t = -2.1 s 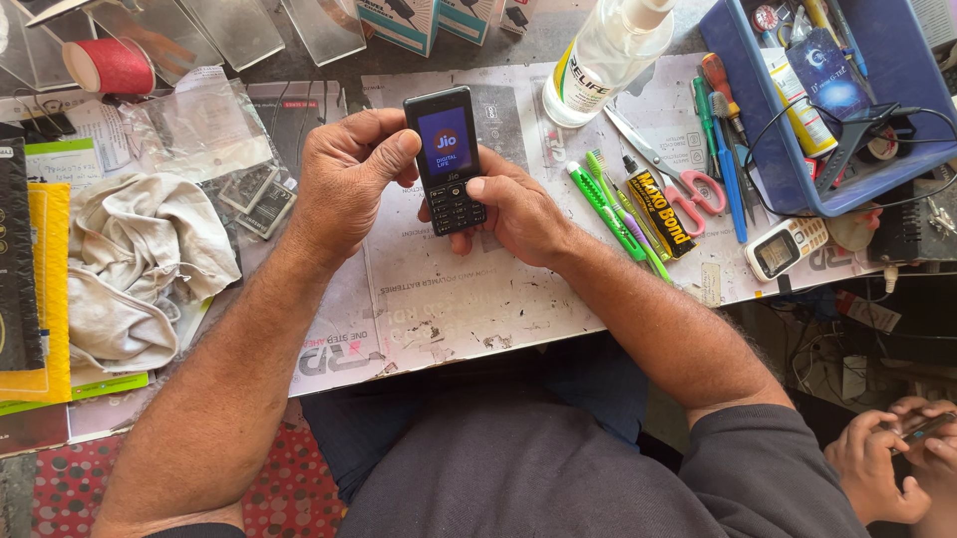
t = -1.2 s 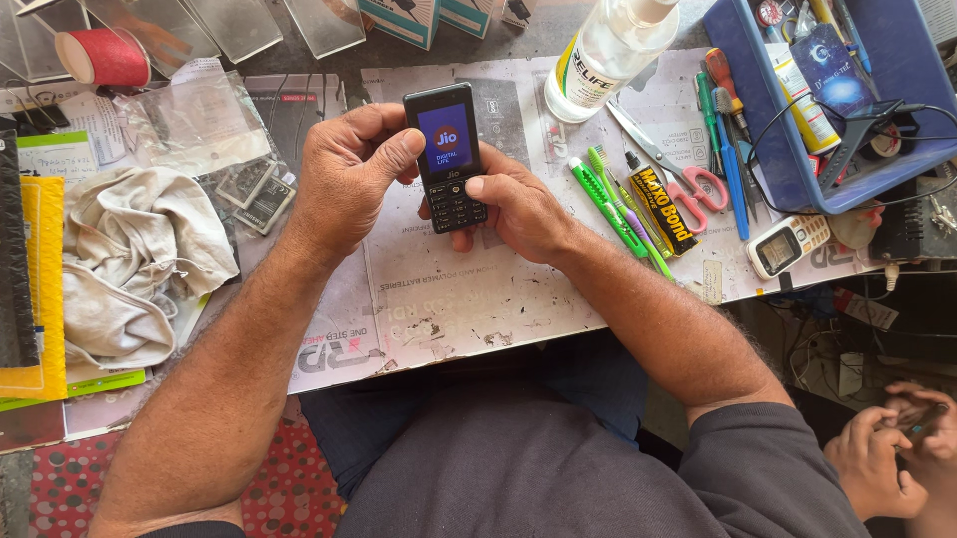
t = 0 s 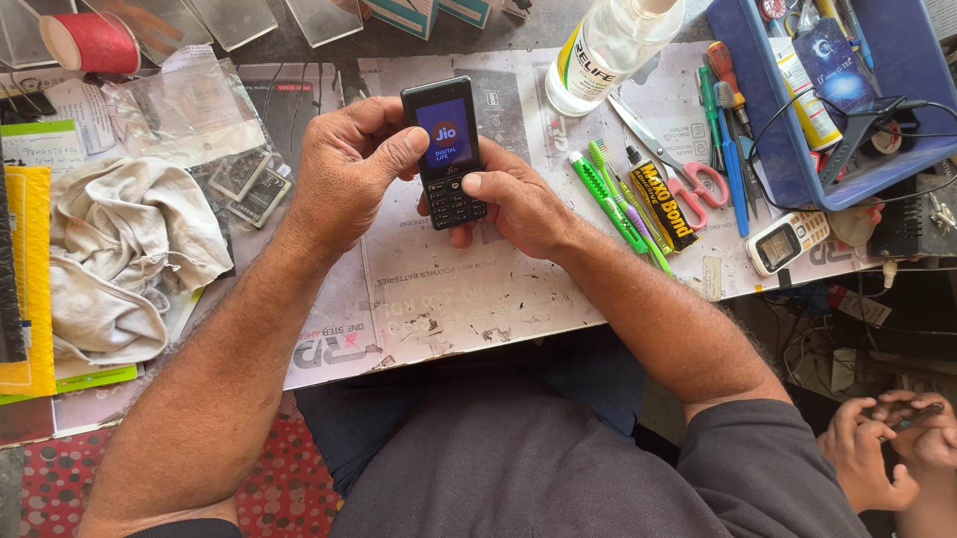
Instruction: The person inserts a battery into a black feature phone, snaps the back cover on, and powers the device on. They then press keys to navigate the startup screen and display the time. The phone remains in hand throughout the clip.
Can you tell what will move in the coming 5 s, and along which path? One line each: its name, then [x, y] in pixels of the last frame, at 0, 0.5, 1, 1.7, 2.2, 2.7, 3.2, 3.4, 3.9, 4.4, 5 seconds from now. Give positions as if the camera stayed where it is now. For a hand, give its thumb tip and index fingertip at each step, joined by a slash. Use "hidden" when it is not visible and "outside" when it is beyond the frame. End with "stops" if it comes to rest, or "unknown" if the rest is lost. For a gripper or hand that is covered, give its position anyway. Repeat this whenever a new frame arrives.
left hand: [423, 135]/[431, 118] [426, 144]/[432, 122] [429, 144]/[434, 121] [430, 146]/[435, 124] [428, 147]/[435, 121] [430, 146]/[436, 125] [406, 121]/[431, 149] stops

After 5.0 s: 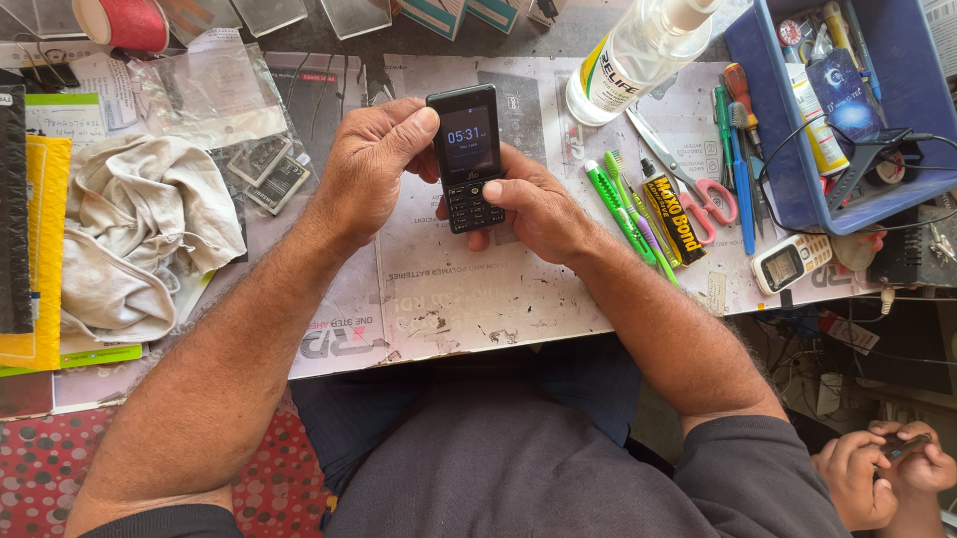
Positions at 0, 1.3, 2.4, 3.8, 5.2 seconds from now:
black Jio feature phone: [468, 158] [476, 156] [470, 155] [488, 160] [480, 161]
left hand: [432, 114]/[455, 143] [445, 131]/[463, 130] [440, 127]/[455, 127] [459, 146]/[470, 147] [449, 135]/[464, 142]
right hand: [489, 186]/[450, 157] [491, 205]/[458, 164] [503, 199]/[453, 154] [492, 218]/[460, 181] [488, 209]/[461, 170]

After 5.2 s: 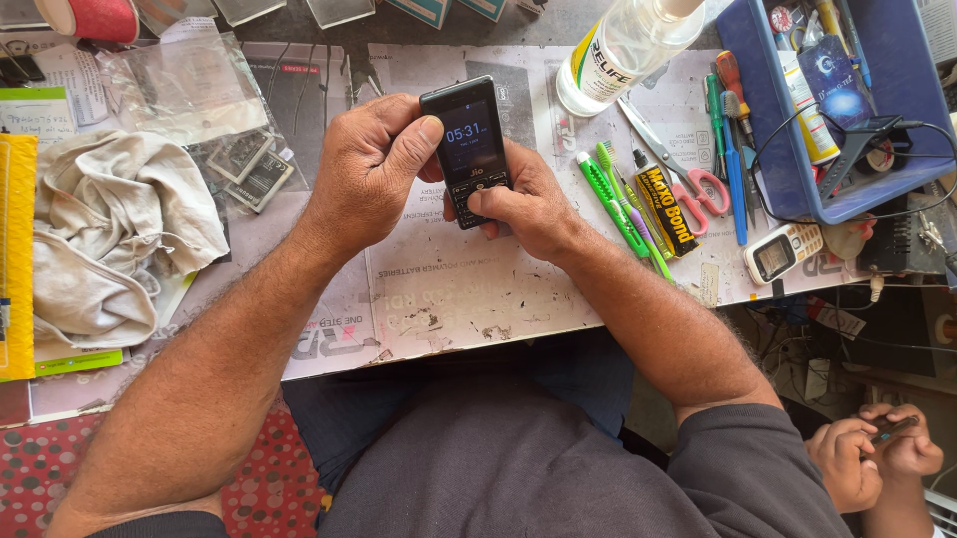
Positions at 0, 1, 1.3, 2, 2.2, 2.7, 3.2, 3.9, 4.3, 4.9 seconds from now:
left hand: [436, 124]/[451, 131] [434, 128]/[449, 129] [435, 127]/[450, 126] [438, 130]/[453, 131] [445, 137]/[455, 130] [451, 151]/[456, 132] [454, 156]/[458, 132] [460, 181]/[459, 150] [463, 185]/[463, 144] [448, 188]/[455, 153]
right hand: [478, 201]/[449, 161] [474, 204]/[445, 166] [474, 204]/[448, 166] [476, 207]/[448, 166] [476, 205]/[450, 167] [477, 207]/[454, 172] [476, 205]/[454, 171] [472, 213]/[455, 186] stops

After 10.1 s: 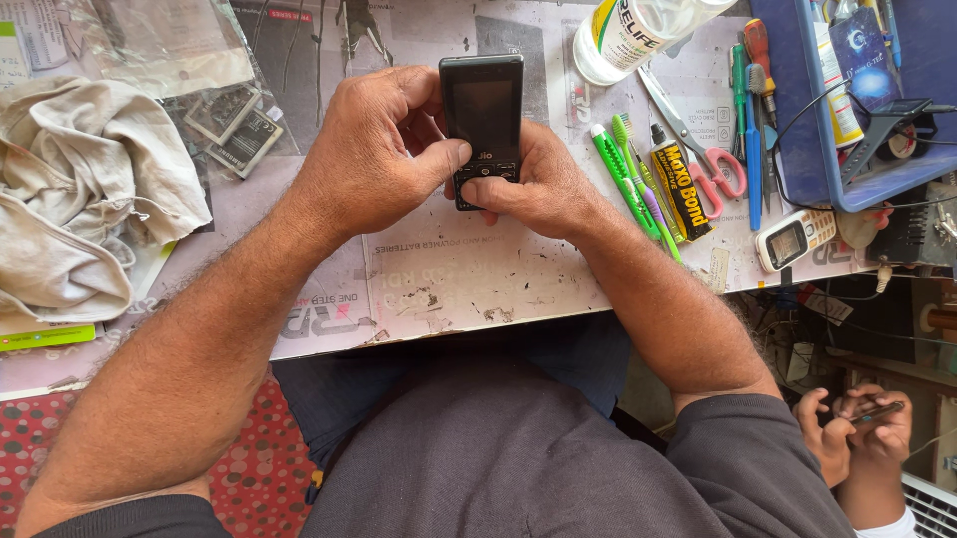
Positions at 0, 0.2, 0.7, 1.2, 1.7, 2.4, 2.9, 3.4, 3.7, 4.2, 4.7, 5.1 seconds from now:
right hand: [468, 189]/[456, 154] [469, 190]/[457, 155] [472, 189]/[457, 156] [496, 180]/[457, 155] [492, 186]/[459, 156] [493, 182]/[464, 159] [491, 186]/[466, 157] [482, 187]/[459, 154] stops

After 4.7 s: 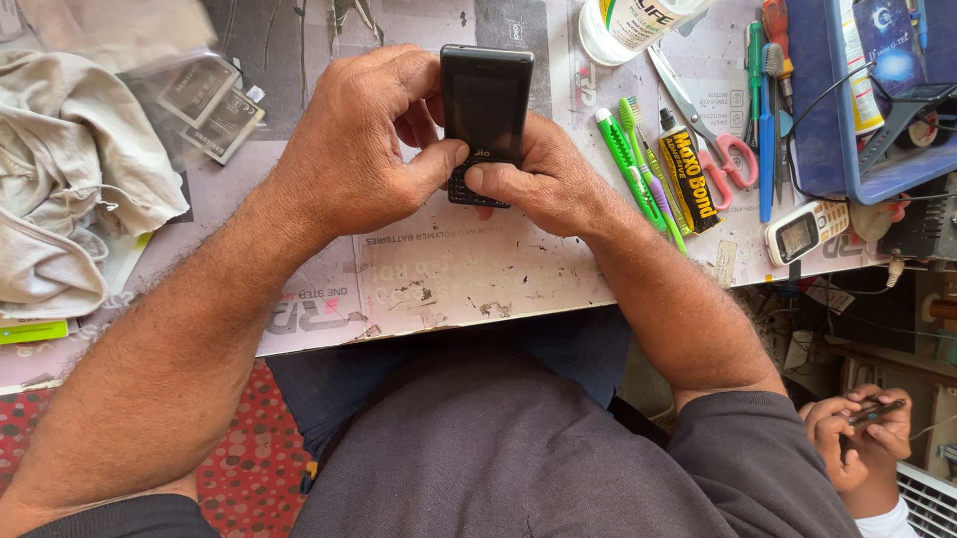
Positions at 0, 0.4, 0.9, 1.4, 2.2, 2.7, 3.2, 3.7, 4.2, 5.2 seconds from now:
black Jio feature phone: [484, 126] [485, 126] [489, 124] [491, 129] [490, 128] [490, 119] [472, 107] [468, 99] [469, 106] [473, 106]
left hand: [451, 150]/[457, 112] [453, 151]/[460, 112] [456, 149]/[470, 96] [460, 155]/[475, 96] [458, 155]/[472, 96] [461, 145]/[471, 94] [451, 99]/[462, 61] [449, 97]/[451, 60] [430, 108]/[454, 69] [433, 111]/[457, 73]
right hand: [470, 174]/[451, 140] [472, 175]/[453, 141] [473, 172]/[453, 142] [473, 176]/[457, 151] [472, 175]/[461, 160] [473, 170]/[458, 139] [517, 186]/[452, 95] [500, 152]/[453, 95] [507, 165]/[451, 99] [508, 159]/[456, 99]

